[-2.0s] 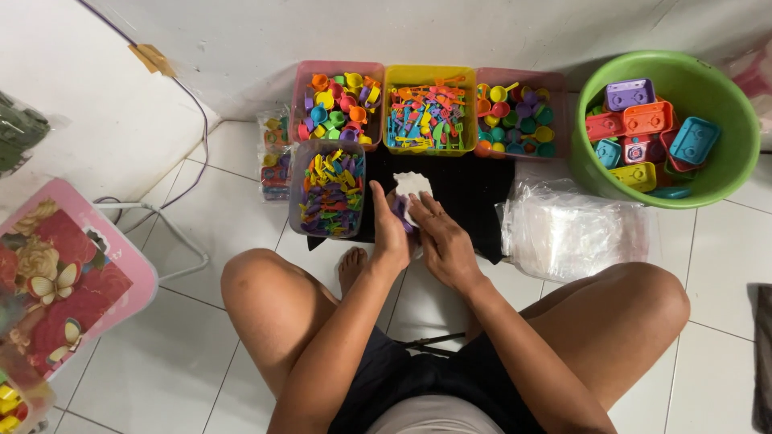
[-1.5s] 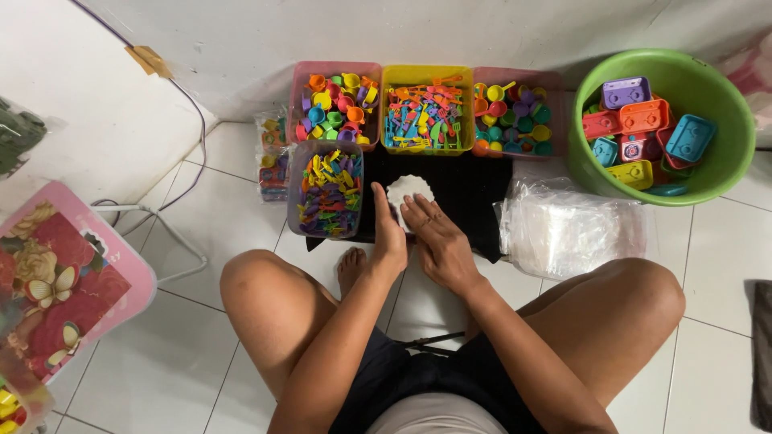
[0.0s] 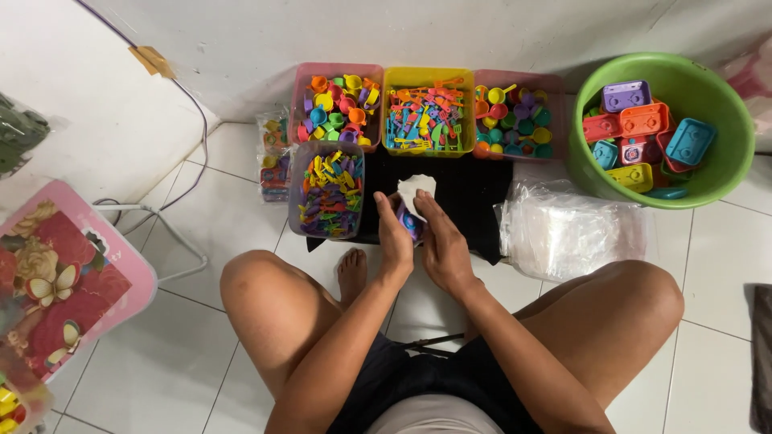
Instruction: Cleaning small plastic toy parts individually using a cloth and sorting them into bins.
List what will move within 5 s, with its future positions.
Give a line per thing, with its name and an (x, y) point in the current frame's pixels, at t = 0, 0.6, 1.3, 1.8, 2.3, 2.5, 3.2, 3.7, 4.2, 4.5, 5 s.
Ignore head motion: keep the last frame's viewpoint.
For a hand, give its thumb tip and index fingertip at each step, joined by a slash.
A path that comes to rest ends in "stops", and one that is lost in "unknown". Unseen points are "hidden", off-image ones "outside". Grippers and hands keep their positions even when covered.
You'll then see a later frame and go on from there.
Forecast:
purple and white cloth: (417, 190) (415, 195) (455, 190) (440, 189) (443, 194) (437, 194) (435, 199) (426, 205) (430, 204) (429, 207) (432, 216)
purple toy stove: (408, 219) (397, 210) (430, 211) (427, 209) (423, 206) (425, 214) (429, 201) (431, 192) (434, 195) (415, 206) (431, 197)
left hand: (380, 189)/(410, 188) (357, 185)/(394, 182) (415, 190)/(444, 188) (413, 195)/(434, 189) (411, 183)/(437, 171) (418, 185)/(434, 176) (412, 199)/(433, 199) (393, 185)/(422, 172) (400, 190)/(430, 174) (395, 186)/(422, 169) (411, 190)/(442, 177)
right hand: (430, 225)/(416, 196) (425, 227)/(416, 203) (469, 199)/(460, 186) (442, 227)/(424, 197) (459, 215)/(447, 201) (452, 219)/(441, 209) (432, 234)/(428, 204) (438, 237)/(426, 222) (441, 231)/(426, 213) (453, 219)/(439, 212) (450, 219)/(434, 210)

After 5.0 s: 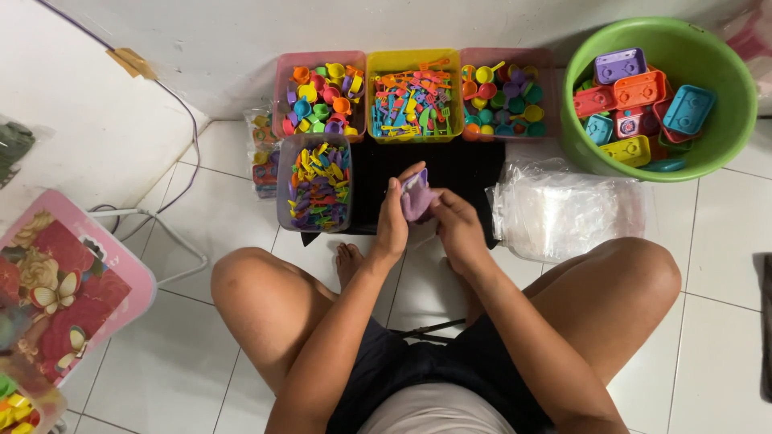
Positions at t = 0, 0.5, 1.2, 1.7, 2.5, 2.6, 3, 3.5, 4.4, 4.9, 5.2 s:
purple and white cloth: (417, 201) (416, 195) (436, 184) (408, 181) (436, 186) (427, 183) (448, 185) (408, 176) (420, 179) (429, 175) (445, 179)
purple toy stove: (414, 182) (401, 185) (402, 191) (395, 195) (405, 191) (402, 193) (405, 192) (400, 192) (403, 190) (421, 189) (432, 189)
left hand: (392, 176)/(425, 161) (371, 177)/(409, 163) (374, 173)/(402, 161) (382, 167)/(383, 163) (383, 175)/(407, 166) (383, 174)/(408, 165) (383, 169)/(412, 175) (385, 165)/(403, 174) (388, 165)/(415, 165) (425, 190)/(419, 168) (441, 204)/(432, 165)
right hand: (436, 204)/(419, 196) (422, 216)/(400, 208) (451, 197)/(449, 182) (416, 212)/(405, 185) (425, 207)/(414, 199) (425, 206)/(412, 197) (477, 186)/(472, 180) (420, 200)/(410, 192) (435, 186)/(423, 177) (446, 183)/(437, 176) (460, 180)/(454, 171)

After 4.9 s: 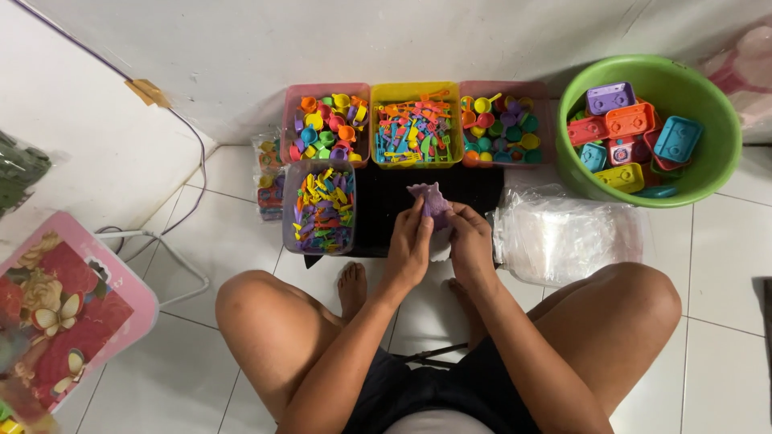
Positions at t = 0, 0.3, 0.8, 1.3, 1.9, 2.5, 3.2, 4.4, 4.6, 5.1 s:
purple and white cloth: (433, 206) (449, 210) (458, 211) (455, 231) (430, 248) (431, 236) (428, 233) (434, 214) (431, 221) (433, 242)
purple toy stove: (426, 220) (436, 219) (432, 225) (432, 226) (420, 210) (415, 216) (410, 222) (406, 228) (405, 222) (397, 201)
left hand: (429, 220)/(424, 199) (445, 235)/(437, 197) (448, 246)/(445, 202) (446, 251)/(447, 206) (427, 229)/(423, 188) (423, 206)/(441, 202) (401, 195)/(416, 204) (399, 199)/(399, 209) (395, 200)/(398, 206) (413, 195)/(392, 186)
right hand: (450, 214)/(442, 207) (464, 211)/(458, 203) (472, 208)/(468, 205) (458, 211)/(452, 216) (436, 235)/(429, 235) (437, 226)/(433, 223) (433, 224)/(422, 213) (418, 236)/(413, 234) (417, 245)/(410, 242) (450, 222)/(438, 228)

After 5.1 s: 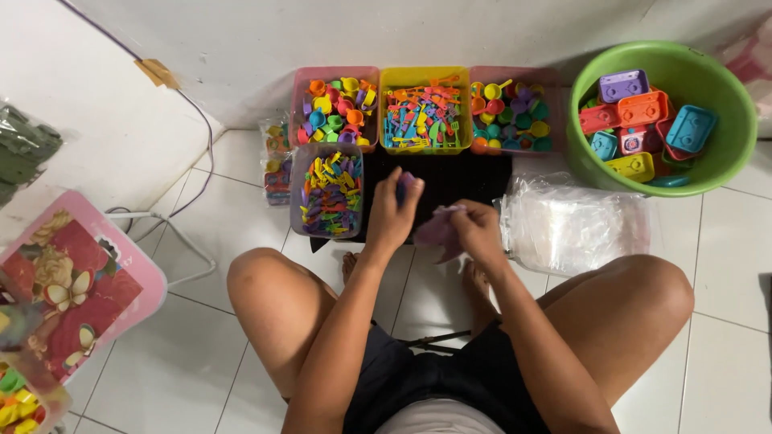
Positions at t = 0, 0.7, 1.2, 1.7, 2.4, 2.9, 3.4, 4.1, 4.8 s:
purple and white cloth: (439, 230) (497, 209) (498, 209) (451, 251) (422, 239) (425, 205) (357, 137) (337, 109) (342, 107)
purple toy stove: (404, 188) (417, 205) stops
left hand: (422, 181)/(400, 173) (576, 355)/(610, 332) (495, 417)/(526, 398) (407, 208)/(444, 214) (420, 220)/(413, 216) (410, 171)/(423, 171) (320, 107)/(317, 99) (295, 83)/(302, 84) (306, 78)/(316, 79)
right hand: (457, 210)/(444, 216) (517, 195)/(506, 188) (512, 202)/(502, 199) (477, 216)/(469, 211) (535, 210)/(533, 211) (522, 185)/(534, 169) (518, 143)/(520, 142) (490, 116)/(492, 102) (502, 118)/(510, 120)

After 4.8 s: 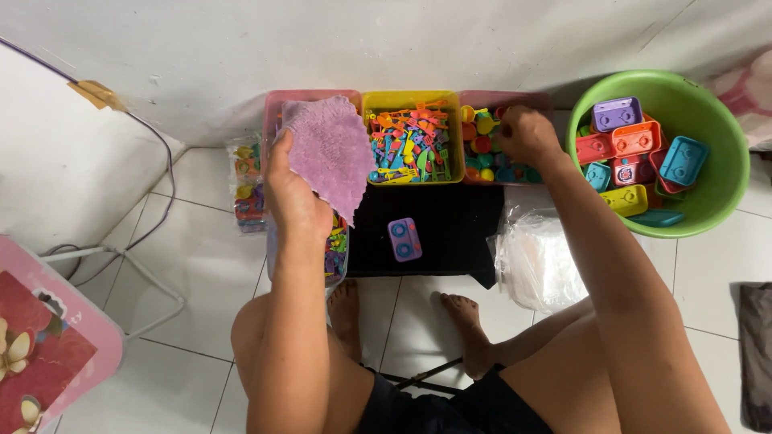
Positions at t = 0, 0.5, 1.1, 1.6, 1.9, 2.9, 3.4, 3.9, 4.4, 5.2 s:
purple and white cloth: (329, 153) (342, 148) (386, 164) (446, 202) (434, 177) (440, 213) (427, 181) (429, 206) (424, 185) (429, 191)
small teal toy pan: hidden hidden (517, 116) (474, 188) (469, 199) (454, 190) (447, 186) (447, 186) (446, 186) hidden
left hand: (284, 124)/(295, 119) (303, 122)/(313, 114) (365, 135)/(371, 128) (419, 186)/(436, 176) (449, 210)/(443, 194) (472, 204)/(452, 214) (459, 199)/(447, 203) (438, 192)/(433, 203) (452, 197)/(441, 185) (440, 189)/(434, 183)
right hand: (501, 132)/(510, 135) (481, 161)/(484, 148) (505, 137)/(504, 106) (468, 199)/(474, 176) (462, 214)/(466, 187) (460, 221)/(454, 216) (457, 205)/(454, 207) (456, 224)/(445, 216) (457, 206)/(456, 203) (454, 214)/(453, 213)

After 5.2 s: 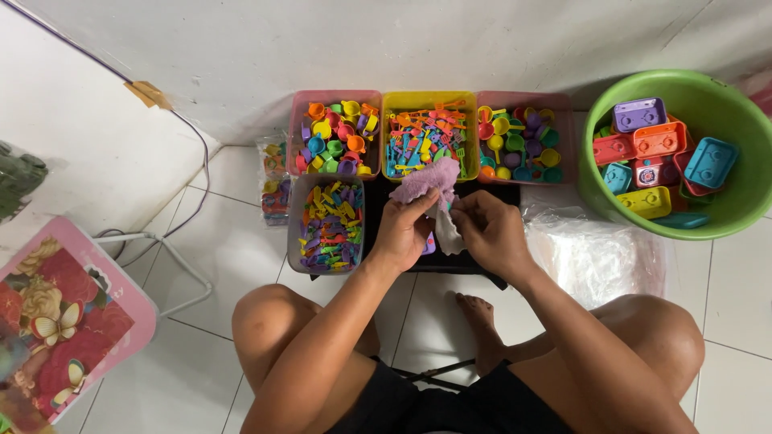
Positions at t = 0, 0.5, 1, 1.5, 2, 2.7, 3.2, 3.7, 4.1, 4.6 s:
purple and white cloth: (431, 190) (440, 207) (436, 198) (426, 191) (439, 179) (436, 199) (446, 216) (453, 211) (442, 203) (440, 194)
small teal toy pan: hidden hidden hidden (447, 197) (457, 188) (459, 184) (454, 192) (452, 195) (451, 198) (443, 196)
left hand: (441, 189)/(436, 183) (466, 203)/(451, 210) (440, 180)/(435, 193) (444, 203)/(440, 194) (408, 166)/(416, 200) (411, 166)/(432, 177) (444, 203)/(442, 190) (450, 220)/(448, 223) (438, 195)/(439, 209) (441, 201)/(442, 199)
right hand: (456, 215)/(455, 214) (455, 220)/(451, 217) (457, 220)/(453, 214) (469, 201)/(454, 206) (477, 192)/(473, 188) (475, 195)/(475, 192) (468, 199)/(467, 198) (474, 227)/(468, 227) (461, 210)/(460, 207) (451, 207)/(448, 206)

